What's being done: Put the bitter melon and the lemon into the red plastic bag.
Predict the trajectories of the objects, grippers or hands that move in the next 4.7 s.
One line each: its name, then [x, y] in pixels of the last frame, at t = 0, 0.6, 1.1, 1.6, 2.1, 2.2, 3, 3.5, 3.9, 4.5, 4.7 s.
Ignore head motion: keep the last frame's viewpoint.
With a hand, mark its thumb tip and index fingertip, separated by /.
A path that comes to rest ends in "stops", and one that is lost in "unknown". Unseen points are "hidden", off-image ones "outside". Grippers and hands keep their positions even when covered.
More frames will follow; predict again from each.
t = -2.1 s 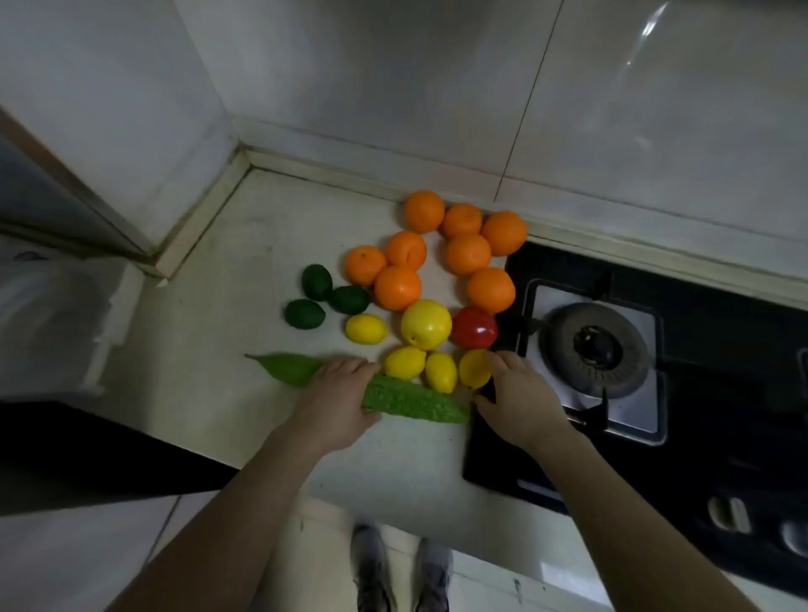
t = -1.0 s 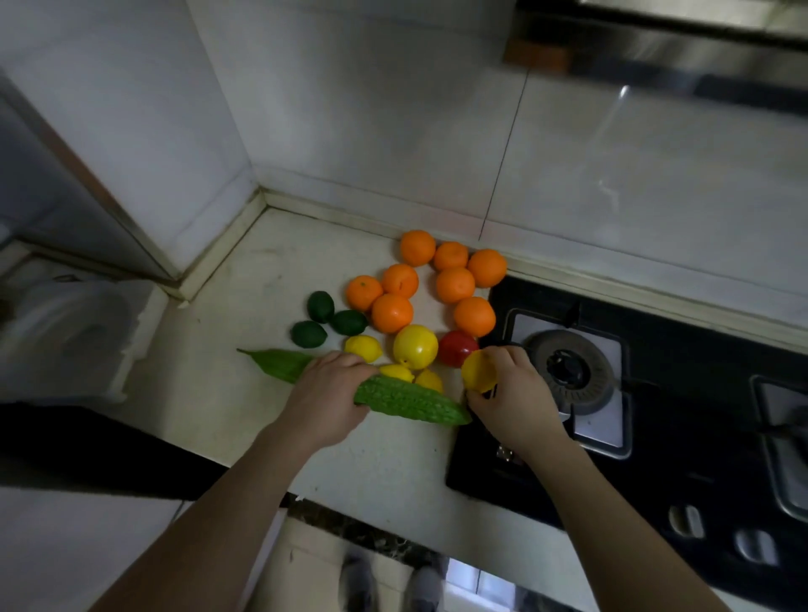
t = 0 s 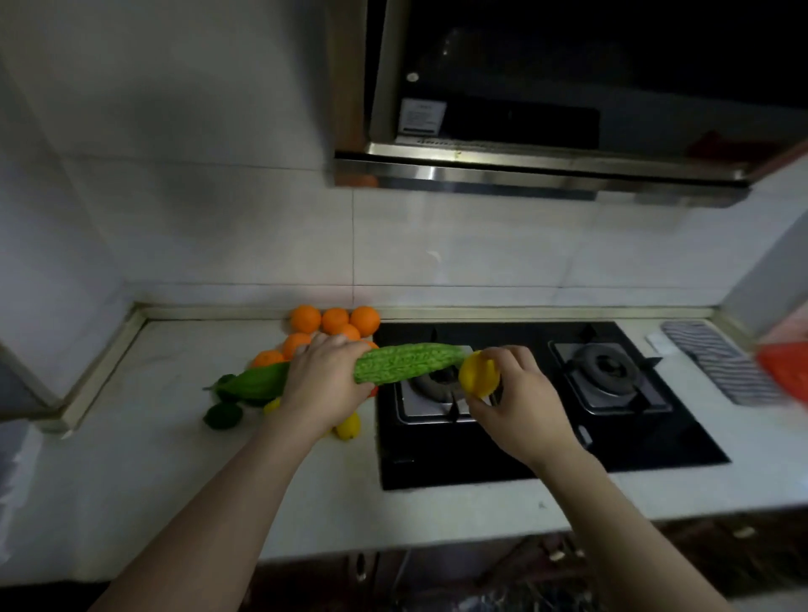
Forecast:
green bitter melon: [343, 371] [582, 394] outside outside outside outside outside outside outside outside outside
yellow lemon: [478, 375] [790, 452] outside outside outside outside outside outside outside outside outside
left hand: [372, 386]/[372, 356] [628, 413]/[615, 373] outside outside outside outside outside outside outside outside outside
right hand: [470, 399]/[479, 357] [773, 477]/[790, 428] outside outside outside outside outside outside outside outside outside

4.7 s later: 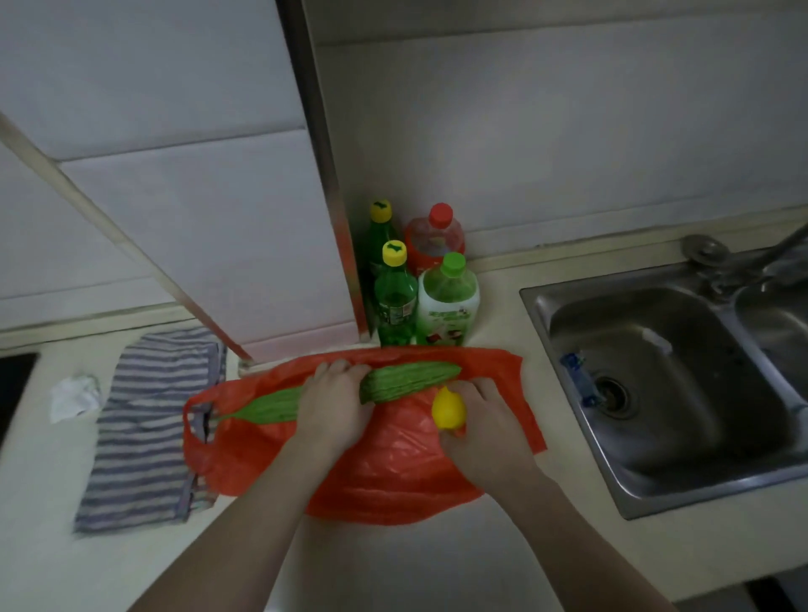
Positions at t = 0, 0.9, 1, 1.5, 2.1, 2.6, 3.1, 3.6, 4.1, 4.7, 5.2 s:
green bitter melon: [350, 390] [383, 390] [387, 391] [368, 372] [366, 376] stops
yellow lemon: [449, 408] [461, 403] [466, 402] [452, 391] stops
left hand: [371, 401]/[370, 366] [408, 396]/[400, 361] [411, 395]/[403, 361] [375, 387]/[374, 353] [374, 395]/[372, 359] [365, 398]/[363, 357] [340, 405]/[336, 358] [297, 543]/[290, 455] outside unknown
right hand: [442, 429]/[446, 384] [453, 419]/[461, 378] [457, 419]/[465, 378] [448, 408]/[453, 372] [454, 409]/[450, 369] [441, 412]/[453, 371] [454, 415]/[465, 372] [557, 585]/[557, 488] outside unknown

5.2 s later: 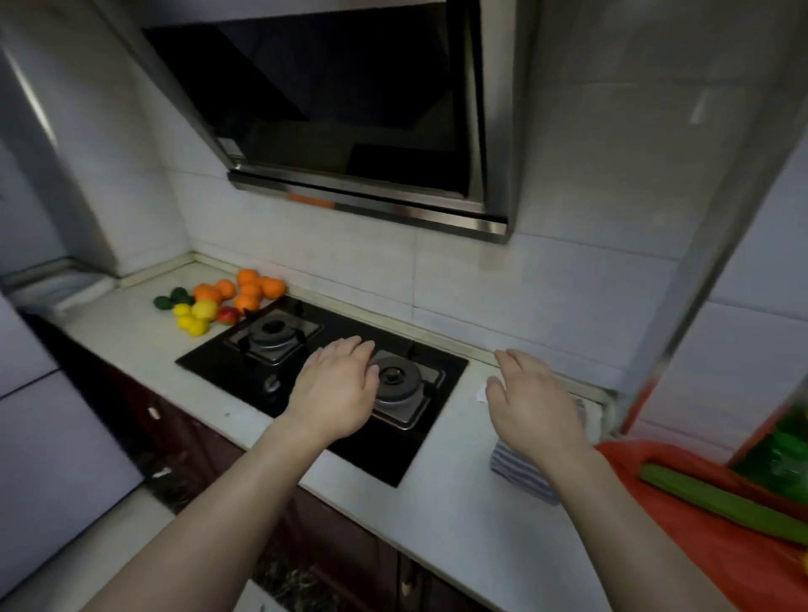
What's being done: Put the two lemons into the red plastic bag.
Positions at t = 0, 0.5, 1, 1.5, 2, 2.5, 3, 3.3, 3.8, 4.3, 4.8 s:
yellow lemon: [186, 322] [186, 322] [186, 322] [186, 322] [186, 322] [186, 322] [186, 322] [186, 322] [189, 321] [192, 326] [177, 305]
yellow lemon: [198, 327] [198, 327] [198, 327] [198, 327] [198, 327] [198, 327] [198, 327] [198, 327] [200, 325] [203, 331] [196, 309]
left hand: [376, 362]/[372, 336] [241, 350]/[238, 329] [64, 338]/[75, 323] [31, 305]/[39, 292] [37, 268]/[42, 260] [36, 258]/[48, 248] [101, 270]/[115, 264] [142, 284]/[153, 279] [178, 315]/[188, 307] [183, 321]/[189, 312] [166, 302]/[171, 292]
right hand: [494, 376]/[500, 355] [355, 343]/[364, 320] [182, 330]/[201, 308] [141, 297]/[158, 284] [119, 263]/[141, 263] [90, 258]/[120, 260] [138, 277]/[158, 277] [173, 291]/[189, 288] [181, 316]/[198, 311] [186, 323]/[201, 315] [174, 304]/[194, 290]

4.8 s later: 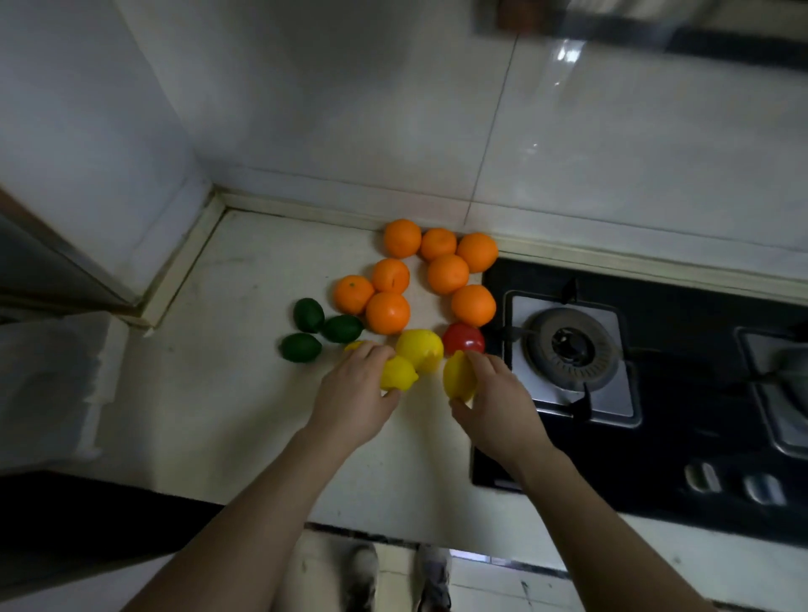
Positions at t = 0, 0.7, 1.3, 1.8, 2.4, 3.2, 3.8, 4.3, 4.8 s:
yellow lemon: [398, 374] [452, 346] outside outside outside outside outside outside outside
yellow lemon: [460, 376] [561, 383] outside outside outside outside outside outside outside
left hand: [404, 390]/[394, 360] [459, 376]/[454, 334] outside outside outside outside outside outside outside
right hand: [450, 399]/[462, 350] [540, 419]/[588, 349] outside outside outside unknown

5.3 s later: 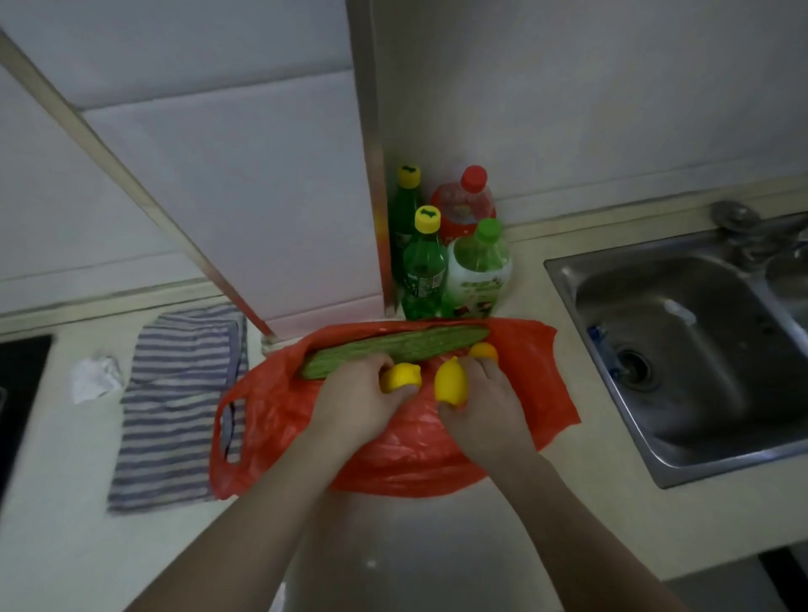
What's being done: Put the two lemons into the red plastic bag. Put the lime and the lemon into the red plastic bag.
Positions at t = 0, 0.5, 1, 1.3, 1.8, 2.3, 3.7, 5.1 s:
yellow lemon: [401, 379] [414, 372] [417, 374] [418, 375] [415, 383] [415, 383] [415, 383] hidden
left hand: [419, 385]/[394, 366] [429, 375]/[406, 357] [418, 389]/[411, 364] [416, 391]/[409, 365] [408, 395]/[395, 343] [337, 387]/[338, 334] unknown
right hand: [442, 405]/[454, 368] [439, 389]/[450, 357] [441, 387]/[454, 352] [446, 393]/[457, 352] [444, 396]/[468, 346] [447, 413]/[472, 351] unknown

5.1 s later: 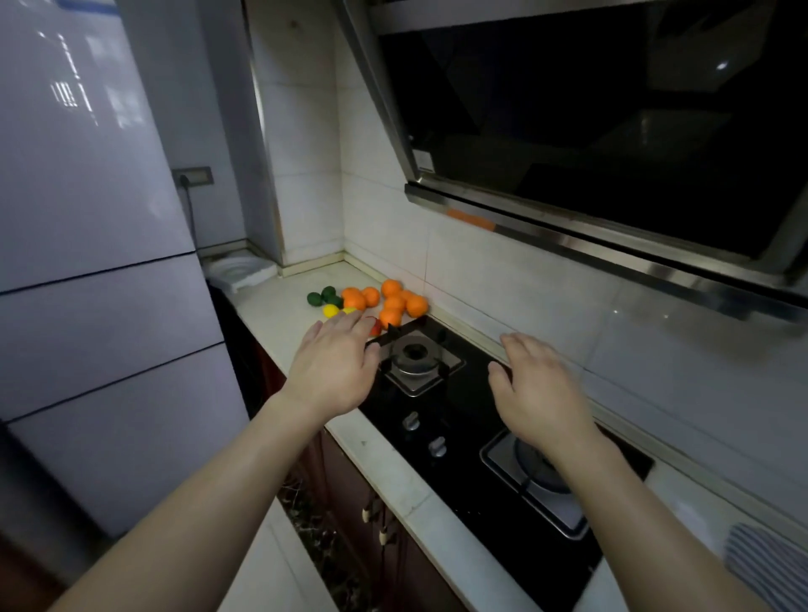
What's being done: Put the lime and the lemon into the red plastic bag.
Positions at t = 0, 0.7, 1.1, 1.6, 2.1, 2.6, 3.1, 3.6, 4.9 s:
yellow lemon: [331, 310] [331, 310] [331, 310] [331, 310] [331, 310] [331, 310] [331, 310] [329, 309] [308, 283]
dark green lime: [316, 299] [316, 299] [316, 299] [316, 299] [316, 299] [316, 299] [316, 299] [317, 299] [291, 268]
left hand: [375, 344]/[373, 318] [217, 290]/[224, 269] [208, 271]/[215, 252] [243, 239]/[246, 228] [253, 234]/[257, 225] [264, 239]/[272, 232] [299, 263]/[306, 260] [314, 292]/[320, 286] [285, 264]/[289, 260]
right hand: [494, 362]/[504, 333] [301, 305]/[318, 291] [283, 283]/[302, 275] [303, 245]/[318, 244] [299, 238]/[316, 240] [297, 253]/[308, 260] [320, 274]/[328, 279] [320, 301]/[333, 297] [296, 283]/[306, 272]

